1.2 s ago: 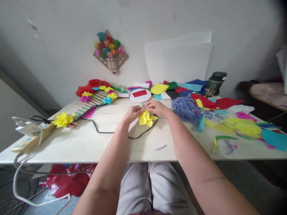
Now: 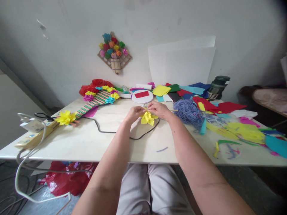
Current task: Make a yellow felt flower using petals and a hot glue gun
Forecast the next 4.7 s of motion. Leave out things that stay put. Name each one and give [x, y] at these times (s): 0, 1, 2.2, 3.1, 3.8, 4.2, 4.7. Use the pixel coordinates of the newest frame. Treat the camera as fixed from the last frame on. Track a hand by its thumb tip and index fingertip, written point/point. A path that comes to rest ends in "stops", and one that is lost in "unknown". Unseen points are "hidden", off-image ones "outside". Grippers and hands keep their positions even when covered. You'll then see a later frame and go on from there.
yellow felt flower: [148, 118] [148, 117] [147, 115] [146, 114] [146, 112] stops

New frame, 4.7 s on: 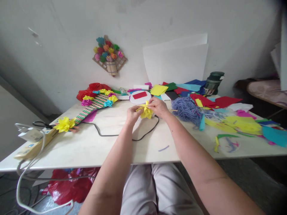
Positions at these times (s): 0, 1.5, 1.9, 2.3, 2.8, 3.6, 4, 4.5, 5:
yellow felt flower: [146, 111] [144, 110] [143, 110] [143, 112] [142, 113] [142, 116] [142, 116] [142, 117] [144, 111]
left hand: [143, 110]/[143, 109] [140, 108]/[139, 107] [139, 108]/[138, 102] [139, 107]/[139, 108] [140, 108]/[138, 109] [139, 110]/[138, 110] [139, 110]/[139, 111] [141, 111]/[139, 113] [139, 108]/[141, 103]
right hand: [148, 107]/[146, 108] [147, 106]/[145, 108] [146, 106]/[145, 109] [146, 108]/[144, 110] [145, 110]/[143, 112] [144, 111]/[142, 113] [145, 111]/[144, 114] [144, 113]/[143, 115] [147, 108]/[146, 109]

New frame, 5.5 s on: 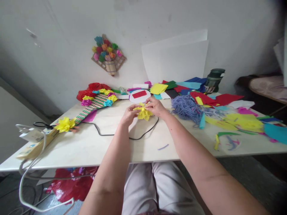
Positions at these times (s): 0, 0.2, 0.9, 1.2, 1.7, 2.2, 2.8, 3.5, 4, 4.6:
yellow felt flower: [144, 112] [143, 113] [143, 114] [142, 112] [135, 105] [132, 105] [139, 107] [143, 109] [140, 107] [136, 106]
thin wooden stick: [156, 107] [155, 108] [155, 108] [155, 106] [141, 97] [136, 97] [147, 101] [150, 101] [147, 100] [142, 96]
white hot glue gun: hidden hidden hidden hidden [143, 113] [146, 111] [168, 96] [172, 98] [172, 97] [152, 99]
left hand: [141, 111]/[141, 108] [141, 111]/[142, 109] [141, 109]/[141, 110] [140, 107]/[140, 108] [131, 102]/[131, 103] [127, 102]/[127, 104] [135, 104]/[135, 105] [139, 106]/[139, 107] [136, 104]/[136, 106] [130, 103]/[131, 105]
right hand: [145, 108]/[144, 109] [145, 108]/[143, 110] [145, 108]/[143, 110] [146, 106]/[143, 105] [148, 112]/[146, 109] [150, 114]/[149, 110] [156, 98]/[159, 97] [160, 96]/[162, 97] [161, 94]/[164, 95] [150, 103]/[151, 105]

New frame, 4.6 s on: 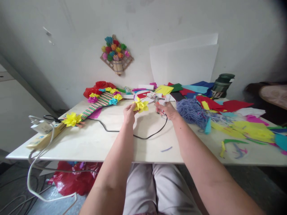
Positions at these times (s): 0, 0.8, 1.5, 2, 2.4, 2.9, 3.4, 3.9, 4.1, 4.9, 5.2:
yellow felt flower: [141, 106] [141, 107] [142, 107] [142, 107] [141, 107] [132, 102] [137, 103] [141, 106] [143, 107] [147, 109] [147, 109]
thin wooden stick: [148, 97] [150, 97] [151, 97] [150, 97] [149, 97] [137, 91] [145, 91] [151, 97] [153, 99] [157, 102] [159, 101]
white hot glue gun: [158, 100] [157, 102] [157, 102] [157, 102] [158, 102] [157, 104] [151, 111] [151, 112] [156, 114] stops
left hand: [136, 103]/[136, 105] [137, 103]/[137, 105] [138, 103]/[138, 105] [138, 103]/[138, 105] [137, 103]/[137, 105] [127, 102]/[127, 103] [132, 102]/[132, 103] [137, 103]/[137, 104] [138, 104]/[138, 105] [140, 108]/[141, 106] [141, 108]/[142, 107]
right hand: [156, 104]/[156, 107] [153, 108]/[156, 111] [151, 108]/[156, 111] [151, 108]/[155, 110] [152, 107]/[156, 110] [153, 109]/[157, 109] [152, 113]/[152, 109] [151, 113]/[153, 110] [151, 107]/[152, 107] [158, 98]/[156, 101] [160, 97]/[158, 101]

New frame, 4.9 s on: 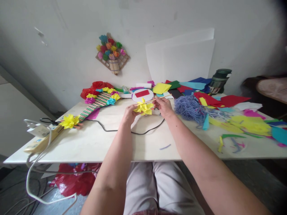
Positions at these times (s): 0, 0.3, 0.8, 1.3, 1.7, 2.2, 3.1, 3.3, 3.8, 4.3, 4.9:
thin wooden stick: [155, 100] [157, 99] [161, 98] [162, 97] [163, 96] [163, 96] [164, 95] [166, 94] [159, 92] [156, 98] [148, 97]
left hand: [138, 107]/[139, 105] [138, 107]/[139, 105] [138, 107]/[139, 106] [138, 107]/[139, 105] [139, 107]/[139, 106] [140, 108]/[140, 106] [137, 107]/[137, 105] [136, 107]/[136, 105] [136, 108]/[136, 105] [139, 109]/[140, 107] [142, 110]/[145, 108]
right hand: [155, 96]/[154, 99] [157, 95]/[156, 99] [162, 93]/[160, 97] [163, 91]/[162, 96] [162, 92]/[162, 96] [162, 92]/[161, 96] [165, 90]/[163, 95] [168, 89]/[166, 93] [158, 103]/[154, 91] [159, 101]/[157, 99] [151, 105]/[152, 106]

